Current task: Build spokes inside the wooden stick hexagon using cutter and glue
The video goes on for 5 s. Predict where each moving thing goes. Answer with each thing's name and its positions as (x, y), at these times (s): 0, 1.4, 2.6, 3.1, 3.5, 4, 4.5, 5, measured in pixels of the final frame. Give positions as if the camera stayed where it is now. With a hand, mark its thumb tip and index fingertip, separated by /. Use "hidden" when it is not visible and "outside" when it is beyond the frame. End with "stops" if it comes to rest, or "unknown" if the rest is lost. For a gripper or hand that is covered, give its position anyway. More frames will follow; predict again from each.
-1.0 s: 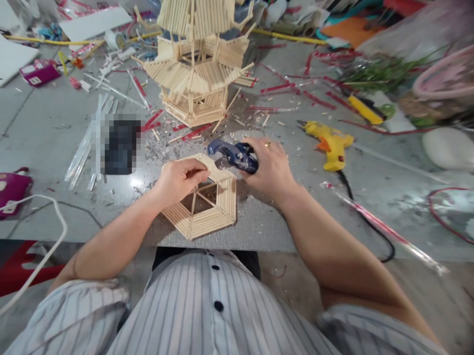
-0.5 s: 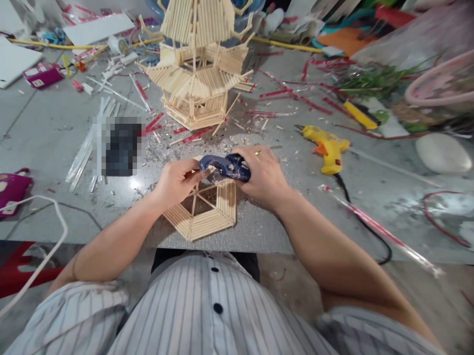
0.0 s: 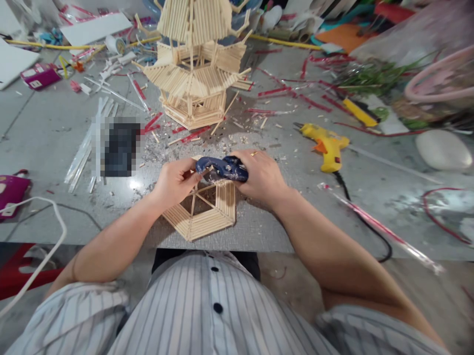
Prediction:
blue cutter: (226, 169) (226, 170) (241, 153) (317, 115) (324, 112) (325, 122) (273, 124) (240, 145)
short wooden stick: (204, 173) hidden (212, 204) (213, 204) (212, 204) (212, 201) (211, 197) hidden
left hand: (203, 171)/(192, 181) (205, 172)/(198, 178) (209, 205)/(206, 211) (209, 205)/(204, 209) (209, 204)/(205, 208) (225, 205)/(221, 208) (210, 196)/(207, 201) (207, 205)/(205, 210)
right hand: (235, 177)/(228, 159) (236, 180)/(233, 170) (233, 162)/(248, 153) (277, 129)/(276, 145) (291, 121)/(280, 142) (295, 131)/(269, 144) (247, 148)/(257, 129) (230, 162)/(242, 135)

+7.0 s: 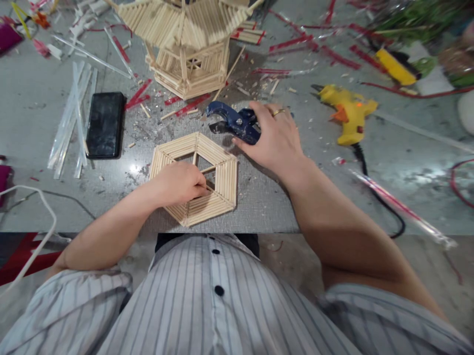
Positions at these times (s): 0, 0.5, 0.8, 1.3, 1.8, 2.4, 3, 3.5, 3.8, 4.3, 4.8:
blue cutter: (240, 123) (241, 123) (240, 123) (239, 124) (239, 125) (243, 113) (230, 121) stops
yellow glue gun: (350, 109) (350, 109) (350, 109) (350, 109) (350, 109) (350, 109) (342, 108) (340, 92) (338, 71) (271, 132) (242, 158)
short wooden stick: hidden hidden hidden hidden hidden hidden (194, 165) (183, 128) (181, 126) stops
left hand: (204, 190)/(201, 196) (202, 189)/(203, 195) (201, 190)/(202, 195) (202, 190)/(202, 194) (203, 189)/(203, 195) (202, 188)/(200, 193) (202, 155)/(198, 161) (184, 128)/(182, 132) (182, 124)/(177, 129) (180, 122)/(177, 129) (178, 120)/(175, 128)
right hand: (232, 137)/(242, 105) (234, 138)/(242, 106) (235, 139)/(242, 107) (233, 140)/(241, 108) (227, 143)/(244, 109) (236, 122)/(246, 97) (337, 116)/(341, 114) unknown

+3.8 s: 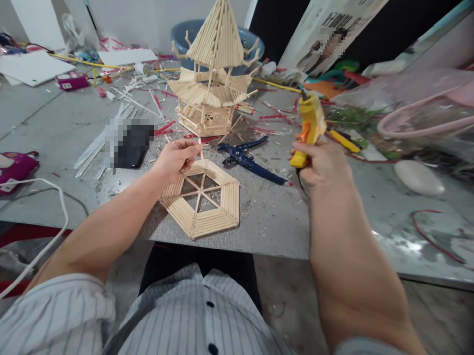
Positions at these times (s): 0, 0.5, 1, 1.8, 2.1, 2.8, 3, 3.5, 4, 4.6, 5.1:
yellow glue gun: (310, 123) (275, 143) (256, 161) stops
right hand: (289, 146)/(299, 139) (260, 157)/(262, 154) (238, 175)/(244, 166) (235, 176)/(244, 168) (237, 176)/(243, 167) (237, 177)/(245, 166) stops

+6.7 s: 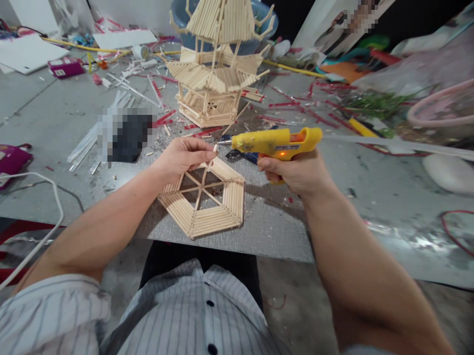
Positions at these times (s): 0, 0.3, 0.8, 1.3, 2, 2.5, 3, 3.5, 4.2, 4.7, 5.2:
yellow glue gun: (277, 144) (277, 144) (277, 144) (278, 144) (278, 144) (277, 144) (279, 145) (346, 123) (346, 146) (340, 151) (333, 157)
short wooden stick: (213, 153) (213, 153) (213, 152) (214, 152) (213, 151) (213, 151) (213, 151) (217, 182) (218, 192) (217, 201) (217, 202)
left hand: (217, 155)/(214, 156) (217, 155)/(215, 156) (216, 153)/(214, 154) (218, 154)/(215, 156) (218, 154)/(213, 155) (217, 153)/(214, 155) (216, 153)/(213, 155) (217, 184)/(218, 184) (216, 196)/(215, 198) (213, 204)/(214, 206) (211, 204)/(214, 208)
right hand: (252, 161)/(263, 159) (252, 161)/(263, 160) (251, 161)/(261, 160) (252, 161)/(263, 160) (254, 161)/(263, 159) (250, 162)/(262, 159) (256, 163)/(264, 160) (313, 127)/(325, 127) (328, 152)/(345, 136) unknown

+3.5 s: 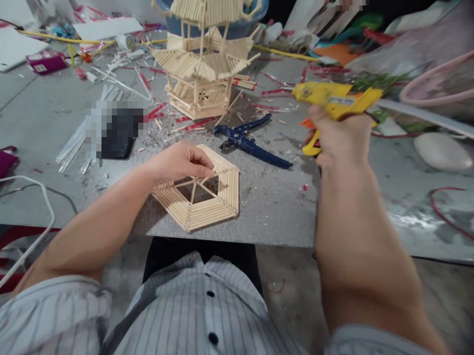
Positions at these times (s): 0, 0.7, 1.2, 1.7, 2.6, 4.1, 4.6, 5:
yellow glue gun: (333, 104) (337, 130) (331, 136) (324, 142) stops
short wooden stick: (210, 175) (212, 185) (212, 194) (212, 195) stops
left hand: (210, 177)/(211, 177) (211, 189)/(210, 190) (208, 197)/(209, 199) stops
right hand: (304, 113)/(316, 112) (321, 138)/(337, 121) unknown

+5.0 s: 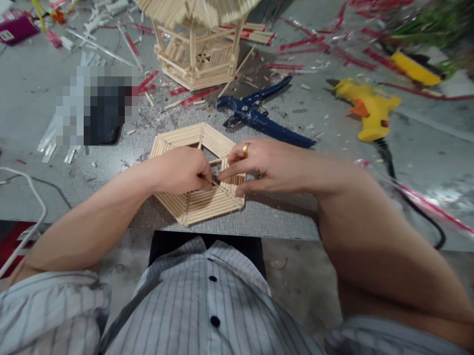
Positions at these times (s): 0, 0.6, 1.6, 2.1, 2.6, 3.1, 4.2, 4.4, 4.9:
wooden stick hexagon frame: (197, 173) (197, 173) (197, 173) (197, 173) (197, 173) (197, 173) (196, 169) (196, 169) (204, 165)
left hand: (208, 185)/(209, 191) (208, 186)/(211, 192) (206, 188)/(211, 193) (206, 186)/(210, 192) (206, 187)/(212, 194) (207, 187)/(211, 193) (185, 121)/(181, 130) (185, 117)/(177, 133) (181, 116)/(174, 128)
right hand: (229, 189)/(216, 186) (231, 190)/(216, 186) (230, 189)/(215, 184) (230, 190)/(215, 184) (231, 190)/(216, 183) (231, 190)/(214, 182) (216, 162)/(209, 157) (212, 163)/(210, 161) (212, 164)/(225, 162)

